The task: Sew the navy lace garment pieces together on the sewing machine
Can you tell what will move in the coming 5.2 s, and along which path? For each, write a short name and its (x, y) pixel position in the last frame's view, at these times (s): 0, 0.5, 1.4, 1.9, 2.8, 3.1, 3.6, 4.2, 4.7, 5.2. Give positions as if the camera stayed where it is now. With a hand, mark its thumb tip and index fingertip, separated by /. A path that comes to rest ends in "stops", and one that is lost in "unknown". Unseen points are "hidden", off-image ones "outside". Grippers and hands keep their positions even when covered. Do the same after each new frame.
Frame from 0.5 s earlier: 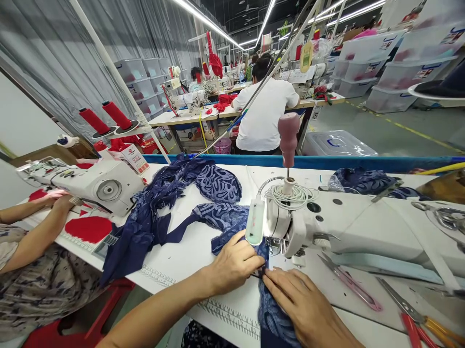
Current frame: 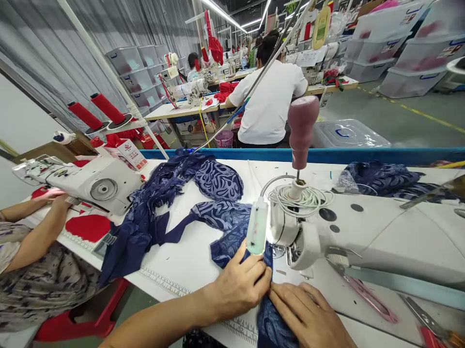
navy lace garment piece: (234, 240) (237, 234) (238, 222) (239, 224) (239, 223) (240, 220) (240, 221) (241, 218) stops
left hand: (265, 279)/(271, 269) (257, 265)/(266, 266) (259, 260)/(269, 261) (258, 267)/(266, 269) (263, 262)/(263, 268) (259, 258)/(267, 254) (261, 266)/(265, 269) (263, 260)/(263, 265) (262, 263)/(265, 269) (257, 261)/(264, 264)
right hand: (298, 311)/(267, 293) (297, 310)/(265, 293) (297, 308)/(267, 281) (299, 313)/(267, 288) (289, 304)/(266, 281) (284, 294)/(262, 271) (294, 303)/(265, 284) (294, 300)/(265, 276) (293, 302)/(268, 281) (288, 297)/(266, 275)

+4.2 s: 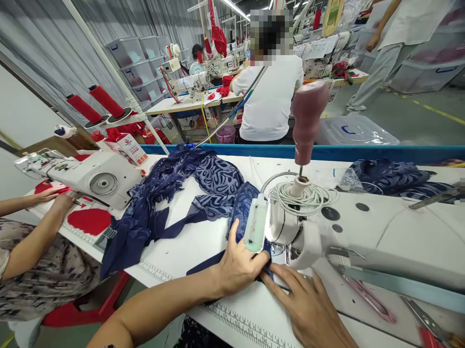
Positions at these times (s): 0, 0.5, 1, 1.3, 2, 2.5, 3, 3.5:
navy lace garment piece: (241, 215) (241, 214) (238, 214) (238, 214) (241, 212) (238, 205) (223, 217) (200, 239)
left hand: (262, 257)/(261, 262) (261, 260)/(264, 266) (256, 258)/(263, 261) (259, 262)/(265, 263) (251, 268)/(266, 264) (253, 245)/(256, 248) (216, 255)/(228, 257) (173, 272)/(178, 251)
right hand: (292, 297)/(264, 273) (291, 299)/(266, 278) (286, 294)/(264, 272) (288, 293)/(264, 276) (295, 278)/(273, 266) (294, 273)/(277, 259) (290, 282)/(275, 277) (189, 257)/(184, 261)

